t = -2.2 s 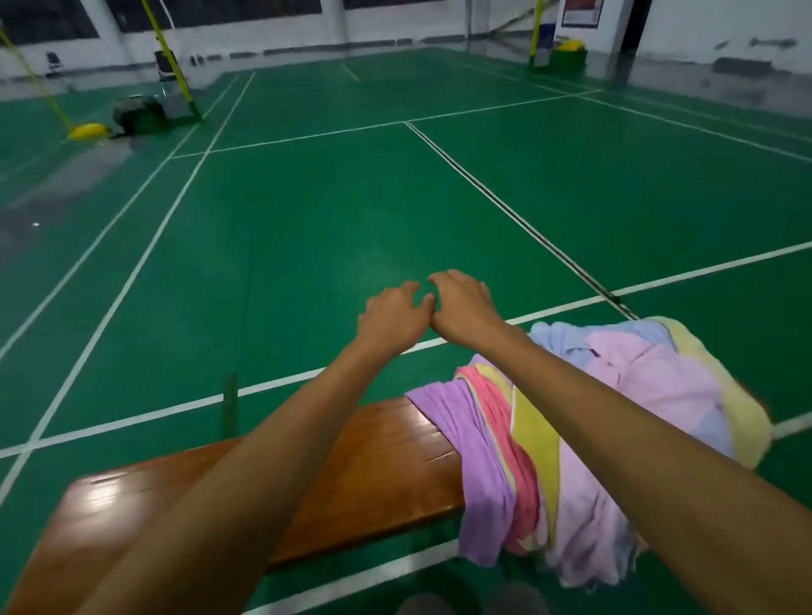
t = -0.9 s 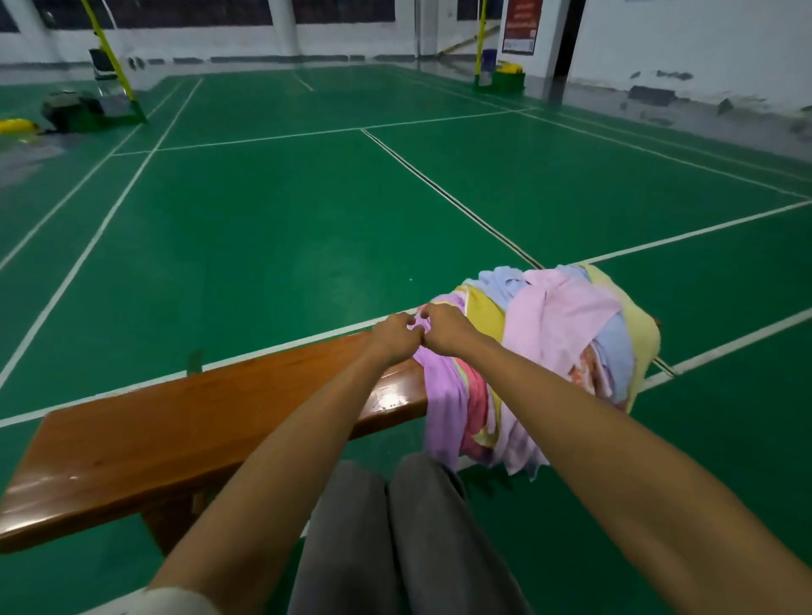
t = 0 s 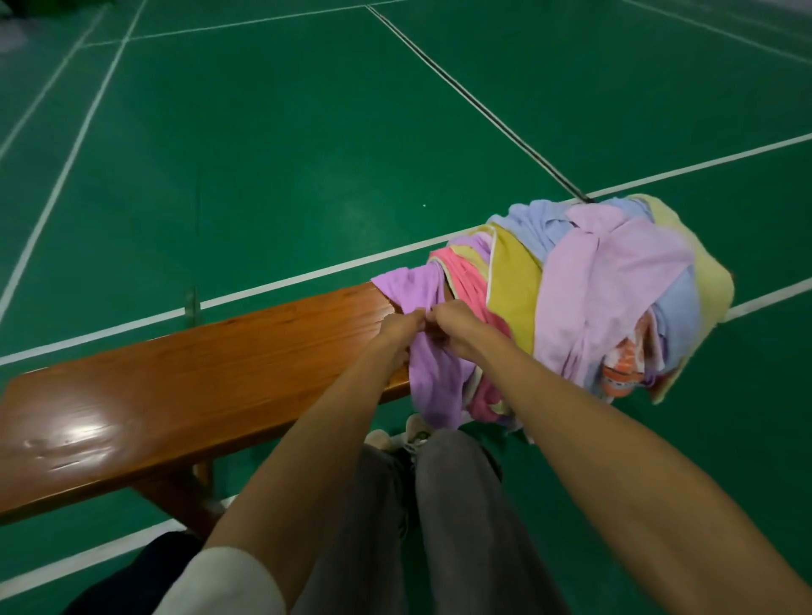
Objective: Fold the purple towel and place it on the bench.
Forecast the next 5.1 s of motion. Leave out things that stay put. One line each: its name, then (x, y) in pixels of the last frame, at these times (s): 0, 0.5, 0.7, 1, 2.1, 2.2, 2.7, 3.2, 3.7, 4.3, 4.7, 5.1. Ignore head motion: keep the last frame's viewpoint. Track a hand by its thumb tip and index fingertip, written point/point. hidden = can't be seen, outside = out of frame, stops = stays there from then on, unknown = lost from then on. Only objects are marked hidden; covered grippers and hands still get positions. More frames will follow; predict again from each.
purple towel: (429, 340) (394, 324) (383, 298) (355, 195) (352, 232) (356, 231) (349, 233) (361, 239) (367, 238) (378, 226) stops
left hand: (421, 310)/(421, 322) (406, 229)/(408, 239) (370, 205)/(372, 203) (273, 88)/(283, 115) (184, 132)/(172, 134) (185, 141)/(167, 127) (148, 134)/(172, 114) (198, 126)/(185, 137) (184, 150)/(194, 150) (193, 149)/(199, 124) (182, 141)/(195, 143) (192, 138)/(205, 138)

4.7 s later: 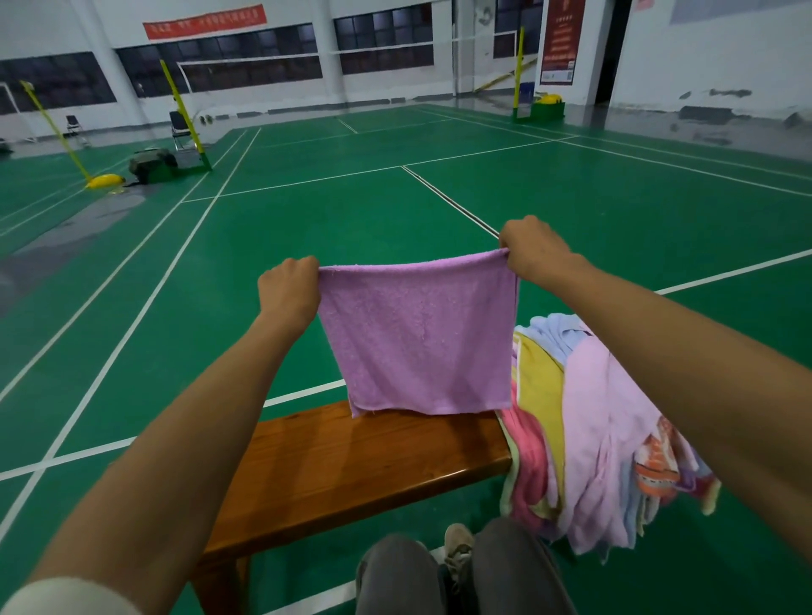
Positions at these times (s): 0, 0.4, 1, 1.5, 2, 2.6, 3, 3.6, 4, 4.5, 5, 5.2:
purple towel: (422, 336) (425, 335) (420, 340) (420, 322) (411, 330) (391, 325) (399, 387) (407, 436) (405, 428) (404, 412) stops
left hand: (300, 282)/(307, 283) (307, 281)/(314, 280) (300, 278)/(308, 273) (316, 262)/(318, 267) (301, 255)/(299, 262) (280, 259)/(280, 265) (301, 374)/(300, 384) (304, 430)/(301, 436) (309, 400)/(304, 407) (319, 371)/(316, 378) (349, 403)/(321, 405) (354, 406)/(327, 425)
right hand: (525, 252)/(516, 259) (531, 249)/(524, 257) (524, 260)/(521, 257) (503, 234)/(500, 238) (494, 240)/(496, 246) (485, 231)/(479, 251) (484, 344)/(485, 349) (481, 399)/(488, 410) (480, 376)/(479, 386) (468, 353)/(469, 364) (416, 396)/(423, 380) (383, 412)/(397, 385)

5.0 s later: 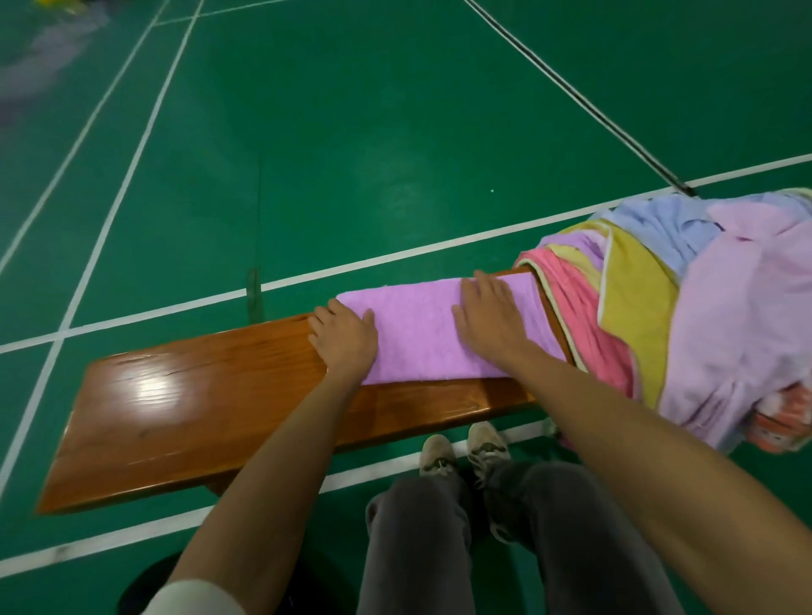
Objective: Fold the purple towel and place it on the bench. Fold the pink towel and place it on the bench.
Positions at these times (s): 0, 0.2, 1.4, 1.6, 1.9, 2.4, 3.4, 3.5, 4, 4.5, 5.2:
purple towel: (438, 328) (442, 330) (489, 324) (493, 323) (498, 323) (501, 324) (357, 348) (320, 349) (282, 381) (285, 377) (300, 393)
left hand: (370, 309)/(334, 309) (377, 313)/(343, 332) (513, 284)/(506, 295) (526, 287)/(516, 303) (541, 302)/(538, 314) (475, 309)/(450, 295) (323, 335)/(323, 334) (285, 334)/(283, 334) (274, 377)/(267, 346) (279, 374)/(270, 342) (427, 343)/(419, 306)
right hand: (457, 305)/(467, 283) (413, 322)/(432, 288) (494, 334)/(509, 284) (527, 333)/(534, 290) (528, 335)/(533, 280) (529, 292)/(550, 298) (376, 329)/(388, 315) (345, 326)/(350, 315) (276, 377)/(284, 337) (280, 371)/(287, 334) (434, 351)/(434, 310)

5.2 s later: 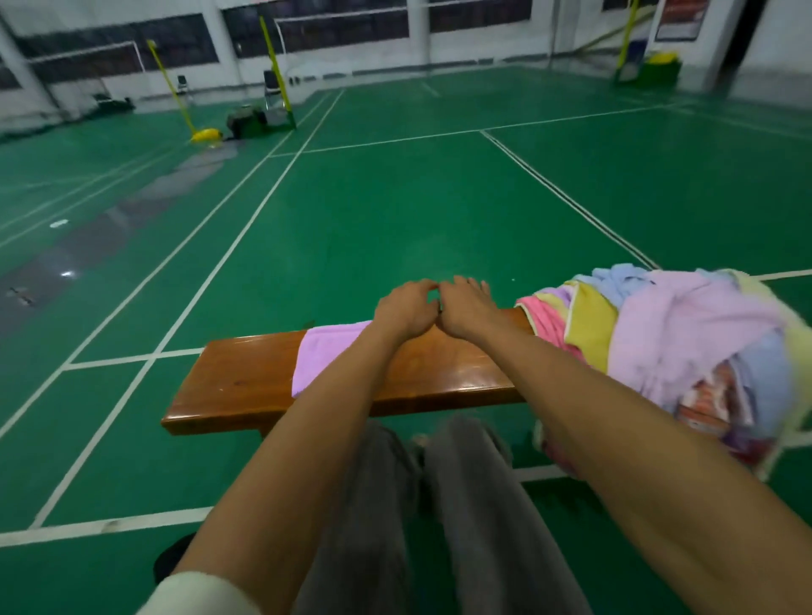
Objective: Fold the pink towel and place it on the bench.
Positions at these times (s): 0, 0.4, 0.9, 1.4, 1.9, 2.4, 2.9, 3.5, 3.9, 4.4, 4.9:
light pink towel: (675, 336) (675, 336) (675, 336) (670, 345) (680, 339) (642, 338) (609, 323) (506, 289) (478, 277) (474, 266) (471, 292)
left hand: (438, 300)/(436, 287) (520, 301)/(515, 290) (592, 324)/(590, 320) (664, 335)/(639, 307) (657, 329)/(655, 339) (665, 303)/(657, 324) (574, 264)/(576, 278) (453, 226)/(453, 226) (414, 202)/(411, 220) (410, 204)/(387, 214) (414, 232)/(416, 204)
right hand: (442, 307)/(445, 291) (523, 310)/(527, 301) (599, 333)/(601, 323) (672, 348)/(710, 346) (670, 330)/(672, 336) (670, 237)/(668, 227) (648, 228)/(644, 214) (599, 180)/(568, 208) (517, 204)/(522, 213) (547, 182)/(568, 195) (536, 225)/(535, 218)

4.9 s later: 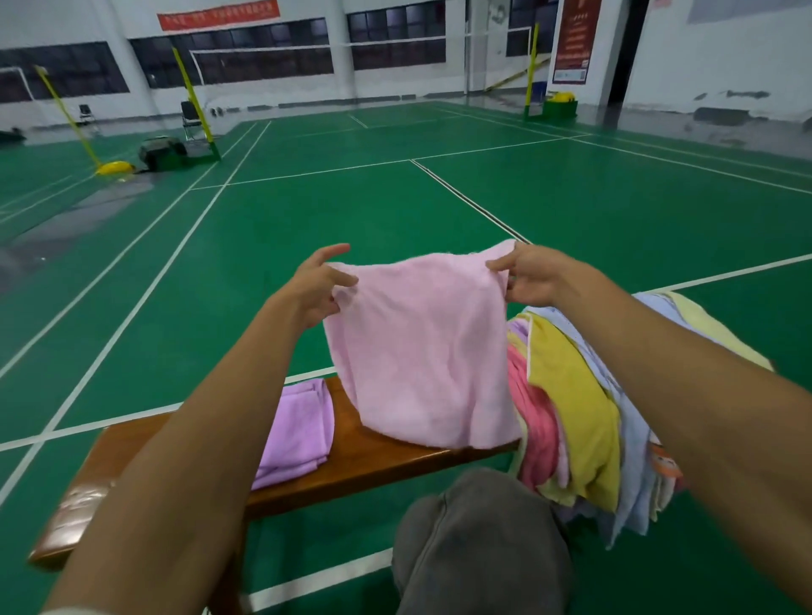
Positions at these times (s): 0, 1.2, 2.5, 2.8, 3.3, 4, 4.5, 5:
light pink towel: (425, 349) (452, 337) (455, 318) (447, 320) (435, 323) (408, 290) (422, 413) (420, 396)
left hand: (355, 285)/(354, 253) (352, 281)/(369, 267) (347, 249)/(341, 257) (332, 248)/(329, 264) (315, 250)/(314, 265) (298, 267)/(304, 275) (327, 386)/(328, 396) (322, 356)/(321, 363)
right hand: (488, 271)/(485, 263) (544, 255)/(538, 249) (565, 227)/(557, 227) (550, 229)/(545, 234) (518, 251)/(513, 249) (508, 246)/(501, 248) (506, 374)/(508, 378) (498, 346)/(497, 347)

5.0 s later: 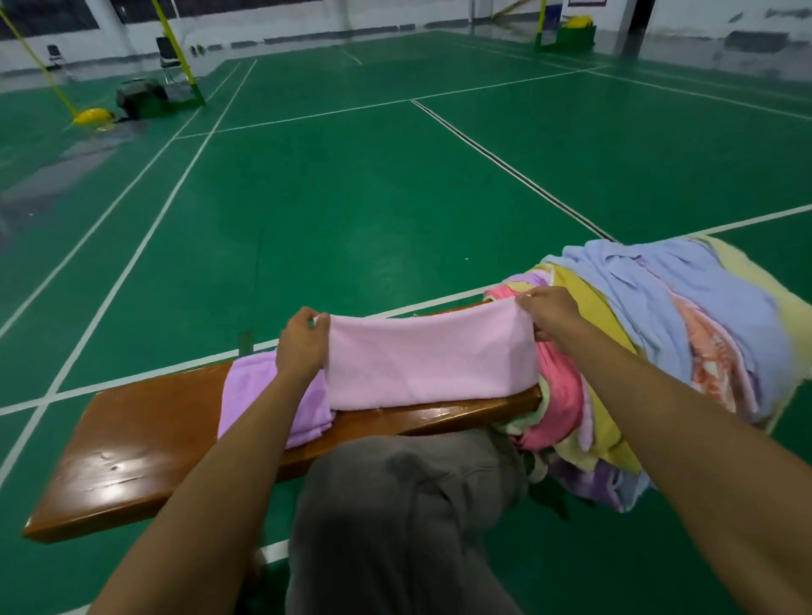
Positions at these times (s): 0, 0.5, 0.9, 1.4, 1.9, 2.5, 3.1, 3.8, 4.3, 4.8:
light pink towel: (433, 358) (429, 350) (426, 356) (427, 352) (436, 354) (474, 346) (472, 347) (471, 348) (471, 348) (483, 343)
left hand: (321, 314)/(321, 322) (328, 306)/(327, 314) (362, 327)/(357, 318) (385, 338)/(352, 321) (368, 347)/(353, 350) (456, 316)/(456, 327) (475, 317)/(460, 315) (475, 312)/(459, 310) (479, 313)/(464, 306) (529, 302)/(517, 310)
right hand: (519, 300)/(517, 301) (507, 292)/(504, 295) (481, 316)/(484, 298) (408, 342)/(421, 316) (409, 344)/(422, 318) (413, 364)/(426, 347) (443, 357)/(444, 330) (445, 349)/(441, 326) (441, 357)/(436, 338) (511, 362)/(505, 333)

